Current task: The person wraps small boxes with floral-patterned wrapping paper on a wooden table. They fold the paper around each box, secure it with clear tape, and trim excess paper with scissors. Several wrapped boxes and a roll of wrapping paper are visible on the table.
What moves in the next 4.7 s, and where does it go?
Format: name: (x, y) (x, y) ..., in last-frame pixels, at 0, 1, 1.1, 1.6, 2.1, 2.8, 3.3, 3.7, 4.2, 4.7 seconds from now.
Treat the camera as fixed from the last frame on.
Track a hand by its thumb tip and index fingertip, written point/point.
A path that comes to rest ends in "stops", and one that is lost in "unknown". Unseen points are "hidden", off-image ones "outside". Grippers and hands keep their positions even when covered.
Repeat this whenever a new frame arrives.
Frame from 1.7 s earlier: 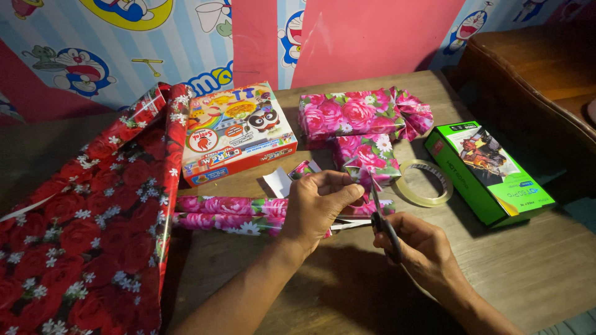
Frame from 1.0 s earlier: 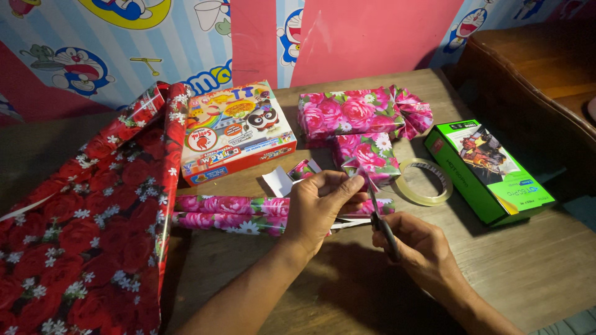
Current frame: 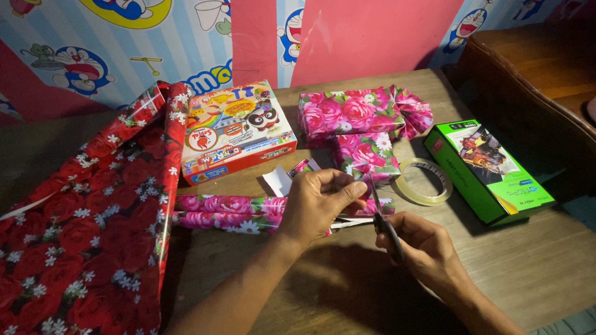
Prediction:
black-handled scissors: (383, 221) (383, 224) (382, 225) (378, 229) (376, 233) (382, 248) (370, 260) stops
small pink paper cutout: (366, 184) (366, 192) (366, 193) (357, 196) (351, 204) (333, 201) (316, 173) (337, 183) (339, 182) (312, 171)
small pink paper cutout: hidden hidden hidden hidden hidden hidden hidden hidden (348, 185) (363, 153)
left hand: (361, 186)/(361, 189) (362, 192)/(361, 194) (358, 194)/(358, 195) (352, 204)/(350, 206) (349, 213)/(346, 214) (331, 206)/(329, 206) (317, 176)/(311, 179) (339, 190)/(334, 188) (336, 180)/(334, 178) (312, 172)/(310, 176)
right hand: (387, 237)/(381, 233) (386, 238)/(381, 236) (387, 240)/(382, 238) (384, 249)/(382, 243) (383, 252)/(382, 244) (393, 266)/(388, 256) (385, 271)/(386, 262) (349, 185)/(344, 188) (352, 177)/(350, 181) (363, 158)/(362, 149)

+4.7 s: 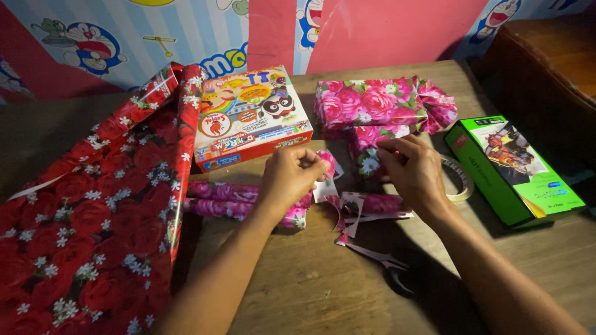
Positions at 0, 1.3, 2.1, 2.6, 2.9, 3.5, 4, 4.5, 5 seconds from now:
black-handled scissors: (387, 263) (386, 259) (418, 235) (408, 226) (392, 211) (395, 209) stops
small pink paper cutout: (326, 164) (341, 153) (342, 150) (348, 150) (348, 151) (358, 159) stops
left hand: (327, 165)/(324, 169) (345, 162)/(338, 146) (348, 160)/(341, 140) (354, 161)/(345, 138) (357, 163)/(345, 136) (365, 176)/(355, 143) (369, 176)/(358, 145) (368, 175)/(355, 146) (369, 175)/(355, 152)
right hand: (380, 152)/(380, 143) (404, 277)/(396, 251) (434, 258)/(406, 227) (428, 245)/(398, 216) (395, 232)/(388, 193) (387, 229)/(389, 190) (390, 226)/(391, 189) stops

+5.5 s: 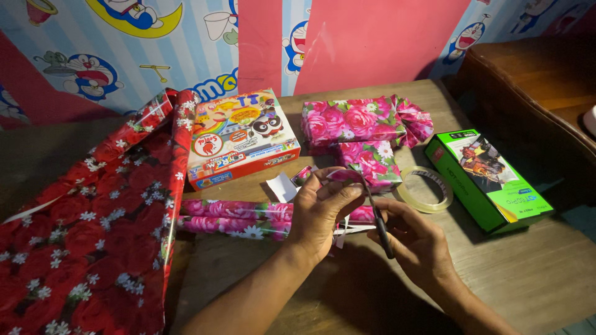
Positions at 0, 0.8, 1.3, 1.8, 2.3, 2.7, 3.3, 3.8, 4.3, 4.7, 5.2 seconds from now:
black-handled scissors: (377, 218) (389, 224) (381, 227) (380, 226) (380, 225) (380, 224) (381, 223) (381, 224) (371, 247) (358, 257) (356, 262)
small pink paper cutout: (343, 176) (339, 173) (350, 181) (351, 180) (351, 180) (349, 180) (347, 180) (347, 182) (311, 162) (289, 160) (290, 160)
left hand: (354, 189)/(344, 171) (346, 180)/(336, 166) (354, 195)/(348, 176) (353, 194)/(342, 169) (353, 195)/(343, 168) (354, 194)/(342, 169) (353, 196)/(343, 174) (354, 196)/(342, 178) (318, 167)/(314, 164) (294, 164)/(293, 162) (295, 164)/(292, 164)
right hand: (374, 235)/(374, 204) (390, 236)/(388, 208) (381, 244)/(377, 214) (379, 243)/(379, 212) (376, 244)/(380, 212) (378, 242)/(380, 212) (382, 241)/(381, 212) (376, 239)/(382, 211) (385, 260)/(380, 241) (368, 272)/(356, 258) (306, 203)/(318, 201)

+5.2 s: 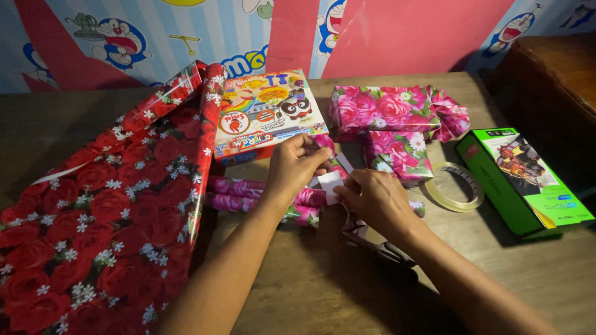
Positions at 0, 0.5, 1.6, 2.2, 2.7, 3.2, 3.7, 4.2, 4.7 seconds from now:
small pink paper cutout: (323, 144) (349, 161) (414, 155) hidden hidden hidden hidden hidden hidden
white-backed floral paper scrap: (331, 186) (331, 186) (340, 192) (371, 173) (387, 153) (390, 155) (397, 161) (403, 166) (405, 169)
left hand: (329, 149)/(325, 150) (354, 167)/(348, 168) (329, 189)/(327, 183) (365, 171)/(363, 165) (383, 168)/(385, 147) (379, 173)/(383, 169) (382, 165)/(385, 162) (394, 171)/(387, 173) (398, 172)/(389, 180)
right hand: (337, 190)/(349, 189) (364, 184)/(359, 176) (422, 157)/(423, 151) (377, 178)/(374, 165) (396, 168)/(388, 168) (399, 173)/(389, 179) (404, 177)/(397, 176) stops

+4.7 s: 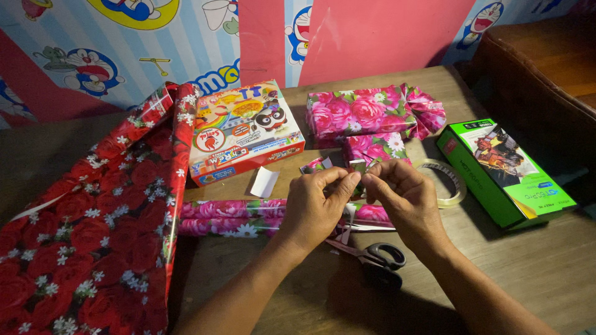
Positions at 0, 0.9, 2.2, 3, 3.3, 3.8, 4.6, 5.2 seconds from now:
black-handled scissors: (366, 258) (366, 258) (374, 228) (361, 222) stops
white-backed floral paper scrap: (359, 173) (364, 179) (315, 172) (327, 173) (330, 174) stops
left hand: (359, 176)/(355, 184) (364, 195)/(356, 196) (317, 177)/(312, 176) (333, 185)/(324, 178) (336, 187)/(327, 182) (338, 186)/(328, 181) stops
right hand: (368, 177)/(368, 179) (369, 183)/(366, 183) (395, 249)/(382, 243) (358, 235)/(356, 223) (359, 234)/(360, 224) (358, 235)/(361, 228) (359, 239)/(361, 237) (363, 238)/(363, 240)

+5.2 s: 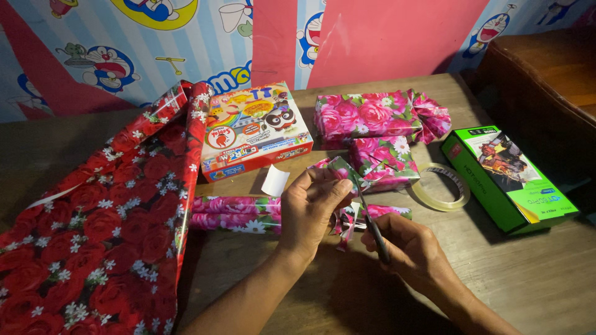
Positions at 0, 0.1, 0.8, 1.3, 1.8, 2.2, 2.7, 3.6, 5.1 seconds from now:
black-handled scissors: (372, 225) (371, 225) (372, 228) (372, 228) (372, 229) (371, 232) (372, 235) (373, 236) (394, 234)
white-backed floral paper scrap: (344, 173) (343, 173) (349, 179) (347, 179) (348, 184) (347, 189) (344, 196) (345, 200) (360, 192)
left hand: (346, 184)/(340, 178) (346, 184)/(339, 179) (349, 194)/(345, 184) (344, 187)/(340, 184) (341, 187)/(343, 187) (340, 190)/(340, 194) (339, 197)/(336, 199) (338, 202)/(336, 206) (356, 184)/(352, 190)
right hand: (370, 238)/(369, 241) (371, 241)/(369, 242) (374, 243)/(370, 245) (374, 245)/(372, 247) (375, 246)/(375, 249) (376, 250)/(376, 254) (377, 252)/(378, 256) (378, 253)/(379, 255) (393, 242)/(388, 249)

